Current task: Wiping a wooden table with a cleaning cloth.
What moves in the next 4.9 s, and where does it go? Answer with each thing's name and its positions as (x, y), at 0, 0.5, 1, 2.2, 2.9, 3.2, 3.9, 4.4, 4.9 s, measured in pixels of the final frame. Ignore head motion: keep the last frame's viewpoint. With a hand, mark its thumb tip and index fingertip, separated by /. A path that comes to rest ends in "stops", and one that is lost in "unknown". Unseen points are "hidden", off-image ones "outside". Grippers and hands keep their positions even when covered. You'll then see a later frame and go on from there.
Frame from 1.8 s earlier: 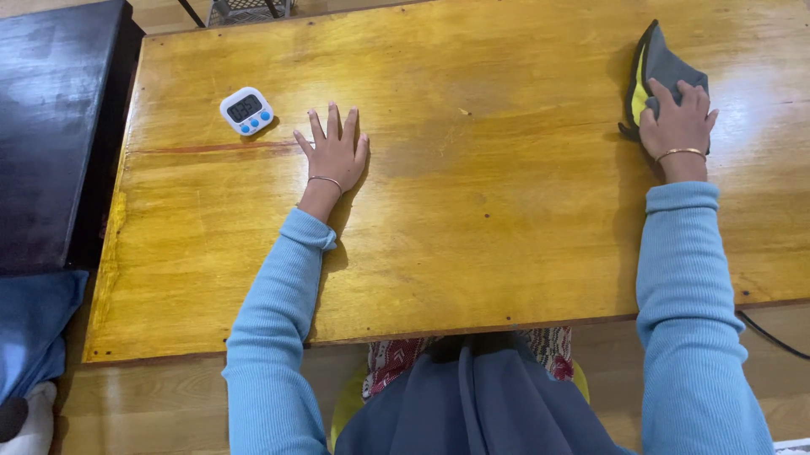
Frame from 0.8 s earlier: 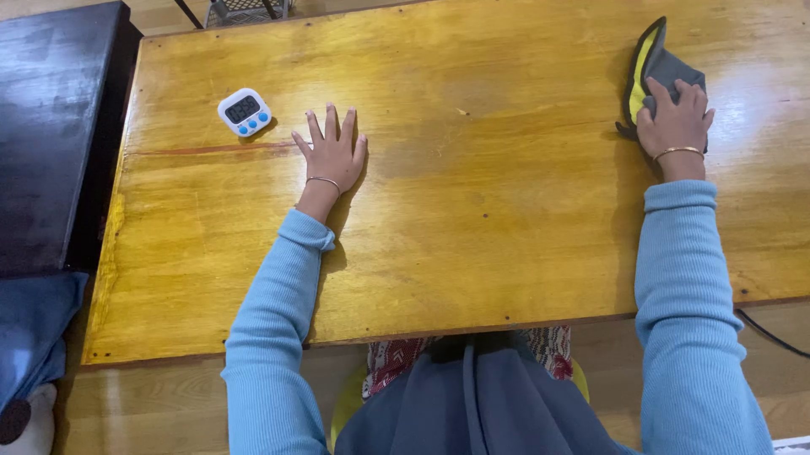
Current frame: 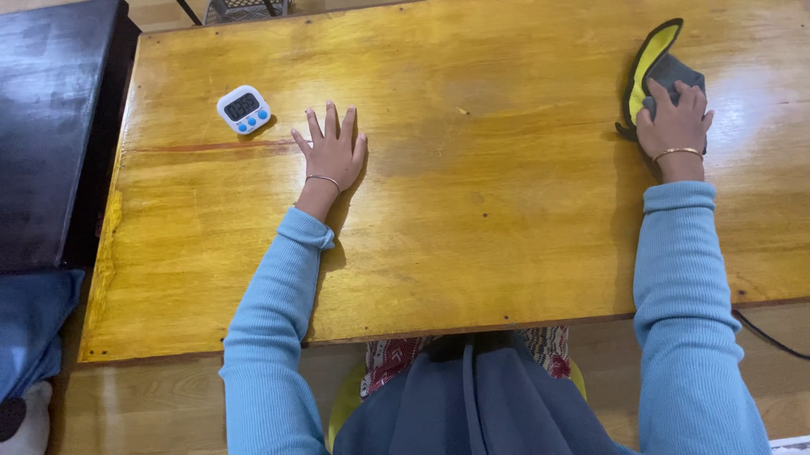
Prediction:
gray and yellow cleaning cloth: (663, 83) (649, 83) (401, 256) (406, 212) (671, 80) (670, 82) (429, 172) (555, 87) (658, 80)
right hand: (642, 112)/(650, 81) (631, 110)/(636, 83) (431, 273)/(392, 260) (432, 239)/(407, 221) (648, 104)/(665, 75) (648, 106)/(664, 76) (448, 211)/(419, 199) (569, 112)/(559, 91) (643, 108)/(648, 78)

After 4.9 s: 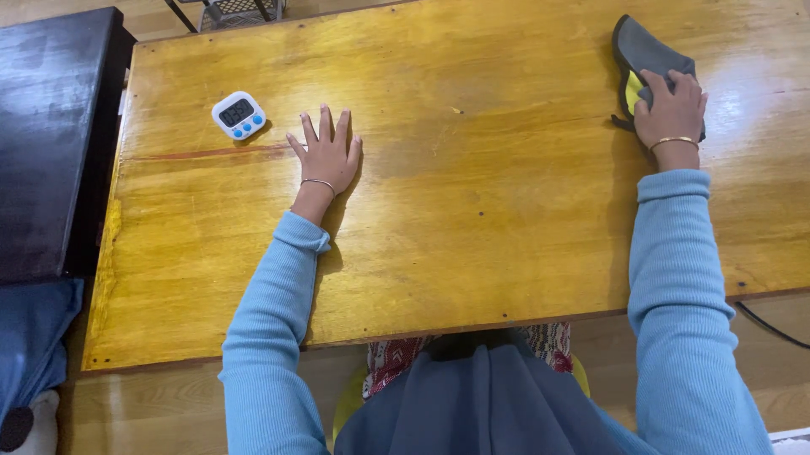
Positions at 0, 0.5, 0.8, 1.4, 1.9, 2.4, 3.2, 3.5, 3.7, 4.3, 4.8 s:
gray and yellow cleaning cloth: (654, 76) (654, 76) (655, 76) (655, 76) (654, 76) (652, 75) (481, 118) (367, 268) (406, 165) (515, 99) (449, 135)
right hand: (640, 104)/(645, 73) (642, 102)/(646, 72) (640, 102)/(646, 72) (640, 101)/(645, 72) (640, 103)/(646, 71) (643, 106)/(647, 78) (497, 150)/(481, 124) (407, 282)/(366, 273) (438, 185)/(412, 167) (515, 130)/(510, 93) (467, 172)/(458, 152)

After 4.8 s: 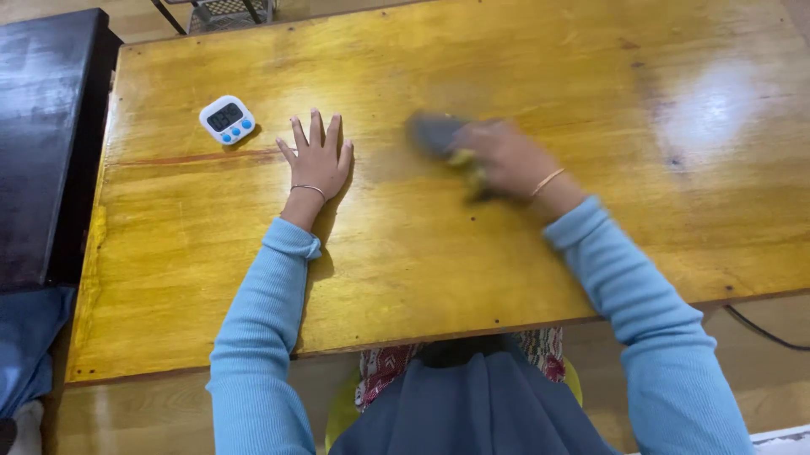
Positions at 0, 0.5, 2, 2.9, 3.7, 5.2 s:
gray and yellow cleaning cloth: (451, 144) (445, 138) (562, 79) (558, 78) (386, 229) (541, 89)
right hand: (468, 181)/(459, 161) (462, 182)/(452, 152) (568, 108)/(560, 86) (563, 105)/(553, 91) (426, 264)/(388, 239) (534, 118)/(530, 99)

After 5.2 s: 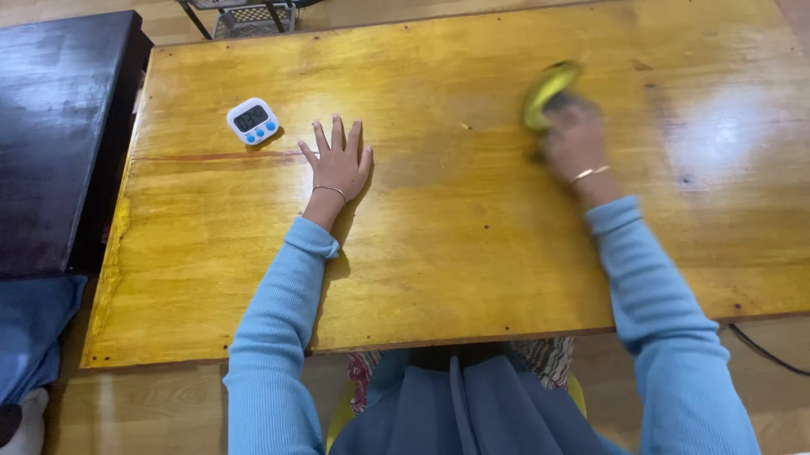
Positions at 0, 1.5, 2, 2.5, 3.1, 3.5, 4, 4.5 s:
gray and yellow cleaning cloth: (557, 106) (402, 223) (573, 102) (413, 207) (445, 170) (442, 168) (455, 159) (489, 133)
right hand: (548, 134)/(546, 115) (437, 256)/(403, 237) (572, 132)/(563, 107) (442, 245)/(414, 225) (457, 233)/(438, 189) (472, 212)/(448, 178) (482, 190)/(458, 170) (510, 155)/(488, 138)

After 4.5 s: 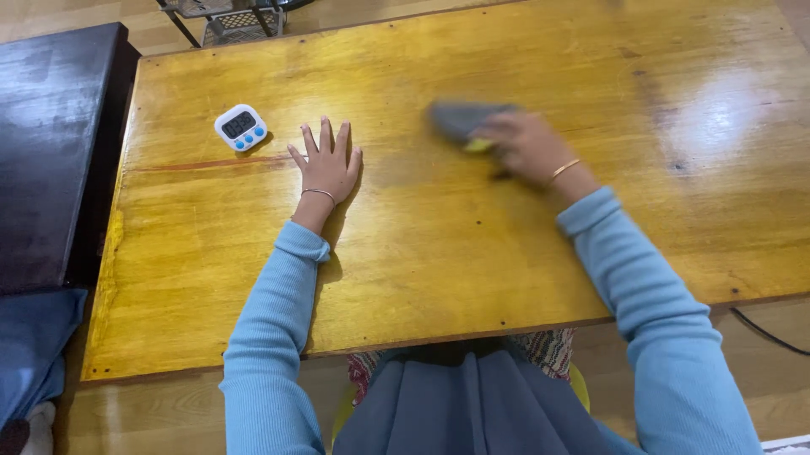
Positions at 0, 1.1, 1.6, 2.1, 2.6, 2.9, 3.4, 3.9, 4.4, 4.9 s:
gray and yellow cleaning cloth: (476, 128) (604, 85) (386, 261) (573, 89) (386, 254) (560, 90) (384, 250) (617, 77) (381, 270) (606, 82)
right hand: (498, 149)/(475, 134) (592, 109)/(590, 86) (419, 281)/(382, 277) (574, 122)/(568, 91) (429, 286)/(386, 264) (569, 120)/(555, 94) (422, 273)/(385, 266) (594, 110)/(593, 83) (419, 280)/(383, 273) (599, 114)/(596, 82)

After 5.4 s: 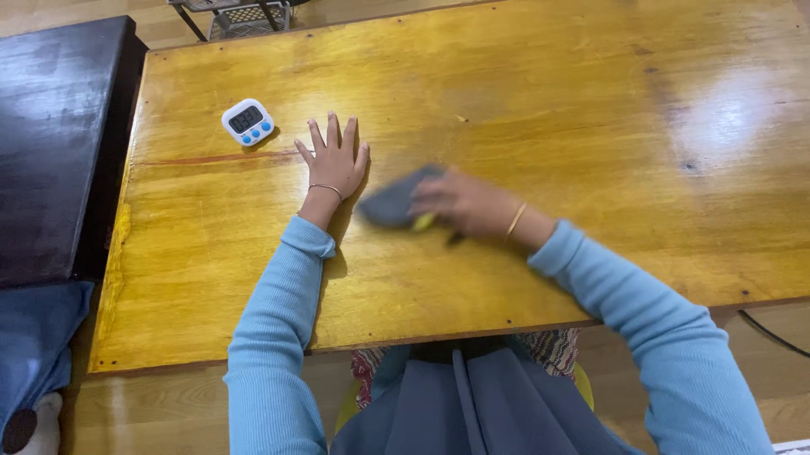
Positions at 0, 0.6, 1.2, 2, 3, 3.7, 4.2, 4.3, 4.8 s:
gray and yellow cleaning cloth: (408, 202) (440, 156) (629, 79) (640, 79) (641, 79) (641, 79) (613, 86) (564, 100) (427, 179)
right hand: (448, 248)/(410, 214) (450, 211)/(435, 175) (620, 107)/(620, 83) (625, 113)/(630, 81) (625, 113)/(631, 80) (625, 114)/(630, 81) (605, 119)/(602, 89) (564, 131)/(554, 104) (462, 233)/(447, 213)

